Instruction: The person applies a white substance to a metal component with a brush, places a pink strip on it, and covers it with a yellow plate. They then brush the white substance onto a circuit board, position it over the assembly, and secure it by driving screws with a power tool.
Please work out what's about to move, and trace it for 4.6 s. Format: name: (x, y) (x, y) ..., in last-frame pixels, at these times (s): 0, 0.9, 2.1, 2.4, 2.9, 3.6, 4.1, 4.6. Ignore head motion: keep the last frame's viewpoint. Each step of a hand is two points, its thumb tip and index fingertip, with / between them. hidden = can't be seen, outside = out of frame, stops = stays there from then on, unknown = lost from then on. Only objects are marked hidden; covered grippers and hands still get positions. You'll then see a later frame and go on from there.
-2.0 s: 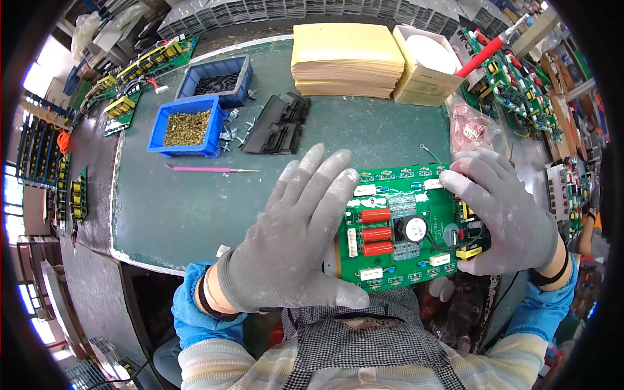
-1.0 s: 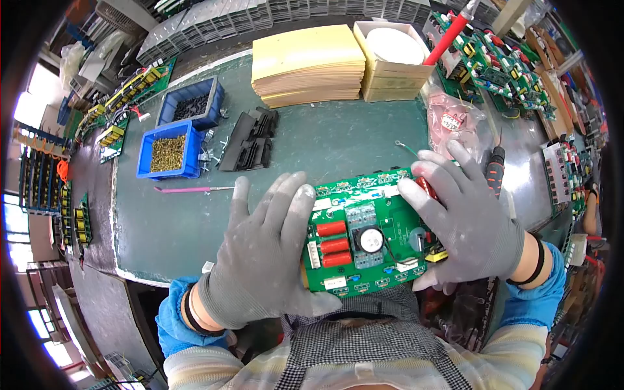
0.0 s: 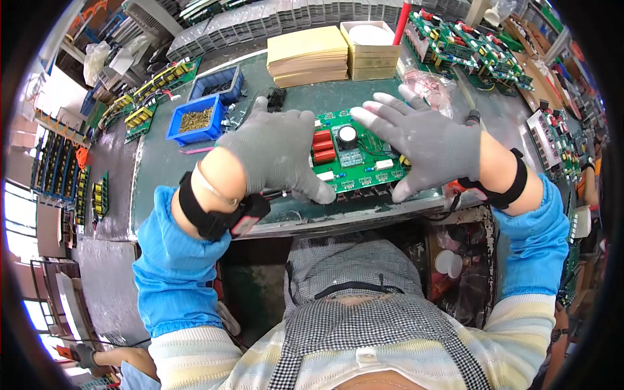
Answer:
green circuit board with red capacitors: (353, 151) (351, 155) (349, 156) (350, 156) (369, 164) (351, 159) (345, 159) (349, 156)
red and black wires with white connector: (278, 195) (278, 195) (278, 195) (278, 195) (278, 195) (278, 195) (278, 195) (269, 178)
left hand: (322, 195)/(299, 129) (325, 200)/(301, 136) (325, 197)/(318, 115) (323, 195)/(320, 124) (325, 196)/(317, 130) (323, 195)/(307, 149) (218, 201)/(207, 195) (235, 136)/(248, 146)
right hand: (394, 188)/(368, 108) (381, 190)/(343, 106) (379, 194)/(343, 113) (380, 188)/(340, 111) (386, 186)/(359, 90) (357, 191)/(307, 99) (359, 196)/(303, 117) (359, 193)/(305, 122)

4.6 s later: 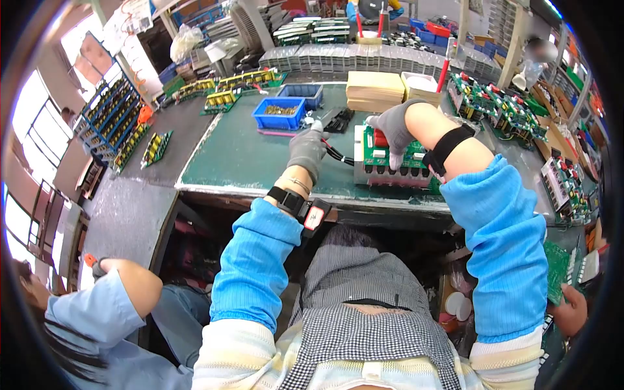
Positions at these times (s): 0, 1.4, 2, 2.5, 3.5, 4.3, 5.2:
green circuit board with red capacitors: (398, 146) (398, 149) (397, 155) (398, 152) (386, 165) (391, 157) (395, 147)
red and black wires with white connector: (336, 154) (364, 145) (375, 139) (385, 134) hidden hidden (358, 138)
left hand: (319, 121)/(324, 132) (361, 140)/(361, 136) (379, 132)/(367, 140) (375, 138)/(374, 129) (369, 142)/(364, 134) (373, 141)/(368, 136) (349, 147)/(348, 137)
right hand: (402, 169)/(372, 122) (398, 163)/(387, 138) (392, 169)/(377, 147) (397, 161)/(393, 143) (397, 171)/(385, 160) (397, 170)/(389, 153) (398, 170)/(394, 136)

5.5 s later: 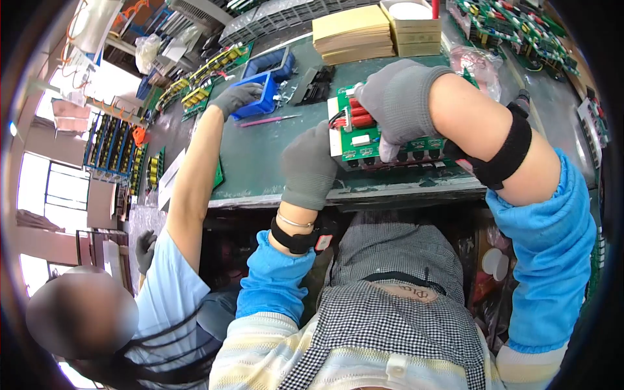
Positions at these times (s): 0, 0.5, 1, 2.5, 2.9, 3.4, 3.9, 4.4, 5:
left hand: (334, 141)/(332, 124) (328, 146)/(328, 138) (327, 148)/(323, 125) (340, 166)/(331, 135) (340, 161)/(335, 130) (258, 104)/(253, 94) (255, 94)/(249, 84) (248, 84)/(245, 86) (237, 80)/(240, 78)
right hand: (393, 158)/(383, 102) (398, 157)/(374, 96) (391, 154)/(371, 97) (386, 143)/(369, 124) (390, 154)/(381, 115) (391, 157)/(365, 87) (399, 153)/(383, 111) (394, 156)/(381, 126) (451, 109)/(432, 54)

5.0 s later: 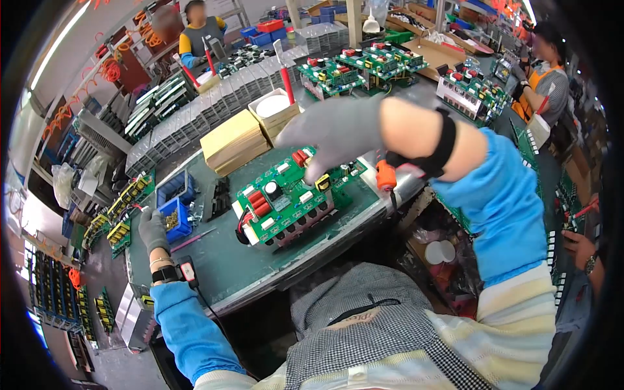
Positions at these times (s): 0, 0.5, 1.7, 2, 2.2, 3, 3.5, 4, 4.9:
orange and gray power screwdriver: (384, 168) (385, 156) (246, 176) (250, 177) (252, 176) (292, 146) (336, 101) (335, 106) (289, 133)
black plastic bracket: (212, 199) (212, 199) (212, 199) (212, 199) (212, 199) (212, 199) (212, 198) (193, 211) (235, 224)
small screw: hidden hidden (219, 264) (222, 265) (219, 262) (230, 237) (232, 189) (238, 189) (203, 235)
left hand: (154, 210)/(155, 207) (180, 242)/(187, 243) (205, 271)/(226, 268) (210, 269)/(228, 265) (209, 265)/(223, 260) (212, 238)/(239, 235) (212, 202)/(199, 202) (185, 198)/(196, 204) (224, 216)/(234, 222)
right hand: (316, 175)/(291, 144) (384, 153)/(376, 151) (214, 183)/(197, 157) (213, 181)/(204, 173) (216, 186)/(208, 179) (280, 171)/(249, 82) (323, 94)/(312, 47) (329, 93)/(313, 50) (252, 150)/(241, 97)

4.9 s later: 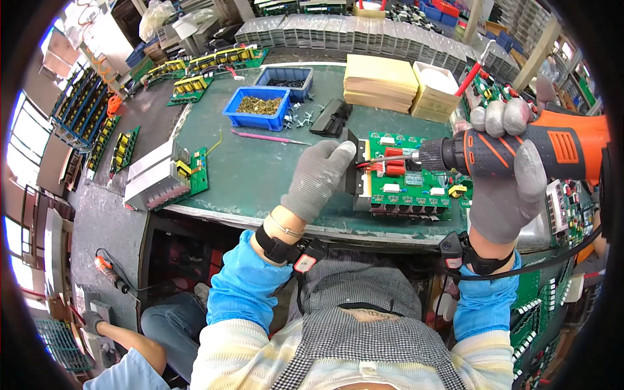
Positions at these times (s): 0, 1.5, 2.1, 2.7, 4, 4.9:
orange and gray power screwdriver: (517, 152) (389, 39) (445, 71) (502, 105) (510, 133) (451, 103)
black plastic bracket: (350, 162) (350, 165) (343, 181) (343, 181) (343, 181) (351, 172)
small screw: (359, 164) (352, 151) hidden hidden hidden hidden
small screw: hidden hidden hidden (336, 168) (368, 200) (356, 213)
left hand: (347, 146)/(346, 158) (354, 145)/(352, 161) (296, 115)/(339, 137) (341, 179)/(342, 169) (352, 221)/(321, 116) (362, 205)/(357, 131)
right hand: (521, 154)/(516, 87) (358, 50)/(359, 30) (433, 67)/(405, 41) (514, 85)/(485, 55) (472, 130)/(486, 97) (412, 122)/(409, 67)

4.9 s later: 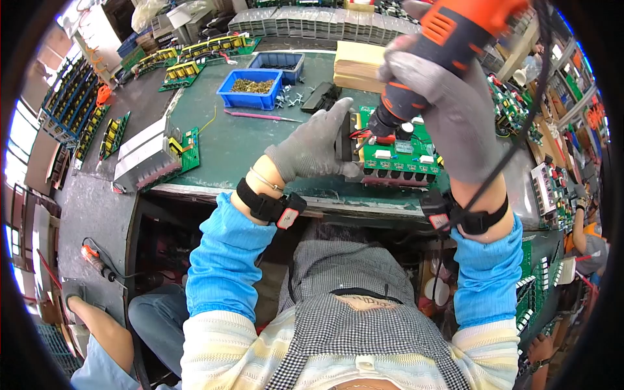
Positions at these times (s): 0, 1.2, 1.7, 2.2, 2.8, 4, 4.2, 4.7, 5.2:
green circuit board with red capacitors: (402, 142) (402, 142) (402, 142) (421, 152) (420, 146) (400, 141) stops
metal heatsink assembly on base board: (398, 175) (398, 175) (403, 180) (408, 184) (413, 179) (402, 176) stops
orange and gray power screwdriver: (434, 54) (530, 215) (434, 238) (482, 261) (471, 223) (475, 224) (483, 228) (454, 235) (459, 250)
black plastic bracket: (345, 136) (350, 136) (350, 136) (352, 131) (354, 125) (345, 141) stops
small screw: hidden hidden hidden hidden hidden hidden hidden (418, 75) (477, 136)
left hand: (355, 172)/(349, 102) (367, 150)/(336, 88) (449, 187)/(451, 185) (419, 191)/(434, 133) (405, 172)/(425, 136) (291, 104)/(288, 105) (302, 90)/(299, 91) (415, 58)/(418, 63) (486, 124)/(472, 124)
right hand: (404, 66)/(399, 30) (486, 174)/(537, 147) (457, 231)/(468, 189) (501, 269)/(484, 230) (486, 228)/(476, 195) (490, 234)/(484, 201) (494, 242)/(480, 211) (445, 268)/(444, 223) (454, 277)/(457, 230)

